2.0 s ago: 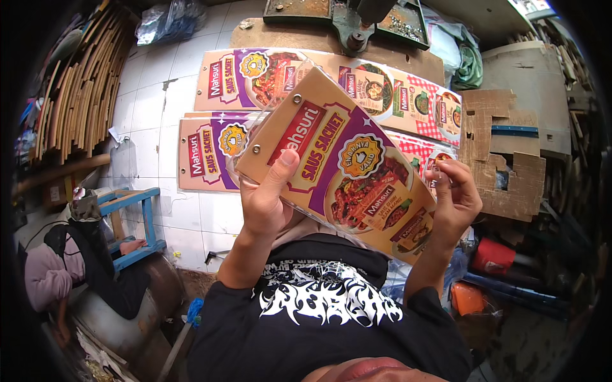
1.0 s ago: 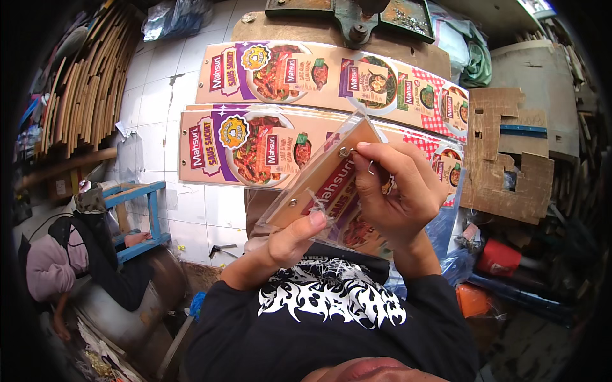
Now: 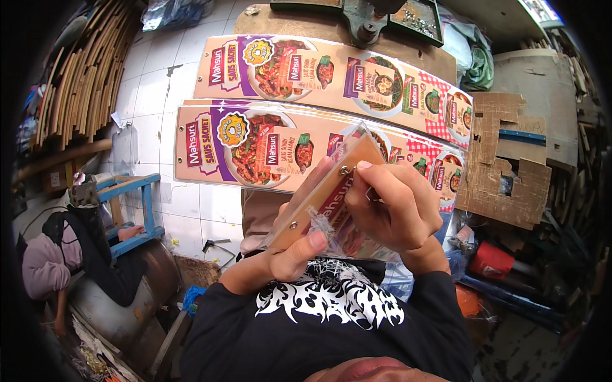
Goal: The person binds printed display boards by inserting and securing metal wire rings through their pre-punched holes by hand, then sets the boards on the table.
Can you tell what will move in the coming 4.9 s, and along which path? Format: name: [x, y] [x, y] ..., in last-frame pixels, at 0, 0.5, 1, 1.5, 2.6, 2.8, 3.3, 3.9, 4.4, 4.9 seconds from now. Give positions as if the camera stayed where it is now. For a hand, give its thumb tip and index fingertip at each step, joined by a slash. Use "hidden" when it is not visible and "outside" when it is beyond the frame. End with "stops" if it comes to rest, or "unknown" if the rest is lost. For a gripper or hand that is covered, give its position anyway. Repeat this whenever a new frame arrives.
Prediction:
printed Mahsuri display board: [337, 208] [342, 213] [346, 211] [341, 206] [348, 210] [354, 204] [377, 183] [370, 180] stops
small bent metal wire ring: [361, 180] [357, 180] [380, 182] [367, 176] [373, 176] [383, 162] [397, 139] [390, 132] [394, 133] [395, 135]
left hand: [321, 246]/[327, 157] [322, 245]/[327, 168] [328, 239]/[333, 154] [315, 227]/[334, 174] [325, 236]/[329, 161] [317, 226]/[315, 141] [156, 177]/[192, 163] [120, 345]/[178, 325] outside/[188, 370] [159, 316]/[230, 317]
right hand: [358, 177]/[368, 162] [365, 191]/[369, 170] [376, 178]/[384, 168] [365, 177]/[373, 160] [369, 173]/[378, 167] [377, 175]/[384, 164] [400, 140]/[396, 131] [393, 135]/[389, 127] [397, 135]/[393, 124] [398, 134]/[393, 124]

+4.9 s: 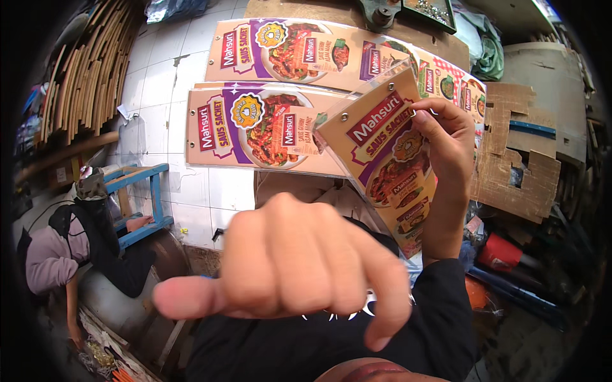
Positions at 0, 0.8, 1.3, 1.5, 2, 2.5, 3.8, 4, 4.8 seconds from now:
printed Mahsuri display board: [390, 162] [390, 158] [394, 160] [395, 155] [389, 146] [397, 132] stops
small bent metal wire ring: [415, 116] [421, 113] [424, 112] [426, 114] [396, 155] [381, 160] stops
left hand: [172, 306]/[252, 304] [257, 294]/[353, 314] [299, 170]/[290, 121] [356, 152]/[347, 102] [351, 160]/[351, 122] [361, 176]/[357, 137] [356, 180]/[351, 141] stops
right hand: [418, 115]/[413, 105] [425, 112]/[420, 101] [428, 113]/[422, 103] [430, 116]/[424, 105] [391, 147]/[405, 138] [374, 158]/[386, 144] [376, 157]/[389, 145] [375, 155]/[389, 144] [372, 158]/[385, 147]

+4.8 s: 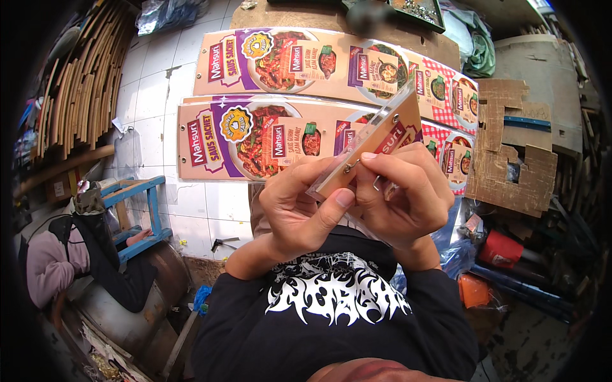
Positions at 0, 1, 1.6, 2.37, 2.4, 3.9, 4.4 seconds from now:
printed Mahsuri display board: [384, 141] [385, 144] [384, 144] [384, 153] [384, 153] [380, 171] [382, 173]
small bent metal wire ring: [368, 172] [362, 179] [369, 173] [360, 188] [360, 188] [407, 122] [411, 120]
left hand: [345, 194]/[338, 154] [344, 191]/[336, 153] [344, 192]/[339, 155] [345, 202]/[338, 155] [345, 204]/[338, 157] [313, 162]/[325, 129] [309, 145]/[326, 130]
right hand: [360, 168]/[372, 157] [359, 175]/[367, 162] [363, 173]/[371, 161] [359, 183]/[365, 168] [360, 184]/[365, 169] [402, 126]/[402, 113] [406, 122]/[405, 110]

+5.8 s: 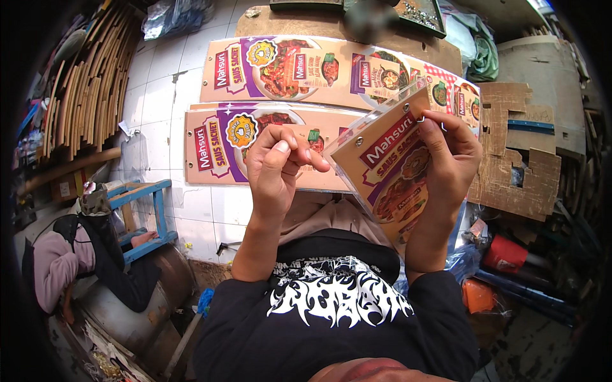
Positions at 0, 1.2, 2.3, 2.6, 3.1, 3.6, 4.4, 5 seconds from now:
printed Mahsuri display board: [394, 174] [330, 233] [317, 249] [316, 251] stops
small bent metal wire ring: [429, 122] [358, 186] [327, 202] [327, 202] [329, 196] [327, 194] [325, 195] [325, 211]
left hand: [280, 141]/[292, 145] [301, 177]/[306, 128] [296, 199]/[315, 157] [298, 200]/[316, 162] [293, 197]/[314, 159] [297, 199]/[315, 159] [297, 201]/[317, 161] [291, 204]/[311, 179]
right hand: [424, 122]/[426, 111] [350, 190]/[353, 178] [330, 193]/[324, 181] [329, 194]/[323, 184] [329, 191]/[326, 179] [327, 192]/[325, 183] [324, 197]/[321, 187] [319, 209]/[316, 202]

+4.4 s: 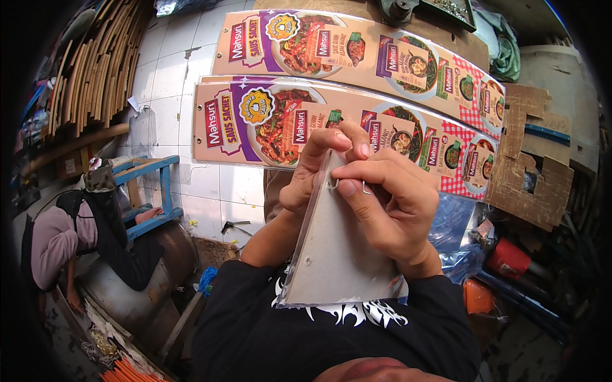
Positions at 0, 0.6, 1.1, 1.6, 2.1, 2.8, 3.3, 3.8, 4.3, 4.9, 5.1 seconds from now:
printed Mahsuri display board: [335, 244] [333, 247] [326, 247] [324, 252] [327, 253] [332, 257] [334, 256] [335, 253] [337, 251] [355, 227] [390, 184]
small bent metal wire ring: [348, 182] [347, 201] [350, 189] [336, 205] [336, 204] [343, 209] [347, 214] [352, 211] [356, 211] [475, 137] [489, 146]
left hand: [315, 187]/[341, 145] [310, 190]/[334, 164] [290, 193]/[300, 173] [291, 199]/[304, 170] [299, 193]/[312, 165] [312, 194]/[321, 164] [312, 192]/[317, 164] [313, 189]/[318, 162] [313, 189]/[320, 163] [301, 158]/[297, 146] [307, 129]/[300, 125]
right hand: [346, 185]/[344, 174] [341, 198]/[338, 190] [342, 188]/[352, 179] [333, 195]/[345, 189] [336, 195]/[345, 194] [346, 200]/[350, 201] [347, 201]/[352, 200] [351, 195]/[358, 198] [355, 192]/[362, 198] [472, 147]/[480, 142] [493, 153]/[490, 146]

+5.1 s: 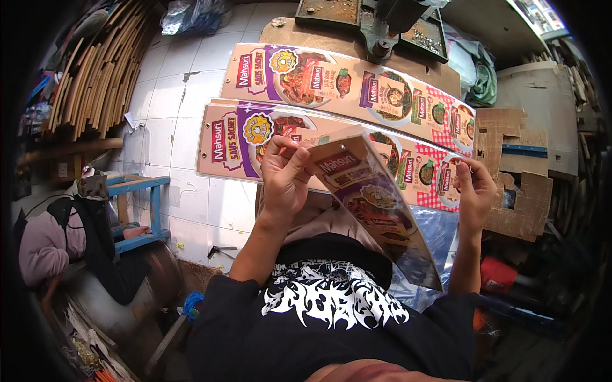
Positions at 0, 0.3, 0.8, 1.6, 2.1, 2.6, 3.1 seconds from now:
printed Mahsuri display board: [371, 199] [373, 186] [343, 203] [342, 142] stops
left hand: [301, 149]/[295, 146] [299, 147]/[297, 139] [242, 195]/[235, 173] [201, 135]/[179, 122] [233, 118]/[210, 99] unknown
right hand: [461, 166]/[459, 161] [474, 192]/[471, 188] [462, 240]/[457, 237] [479, 169]/[471, 167] [475, 148]/[472, 148] [324, 83]/[326, 81] [327, 75]/[327, 74]

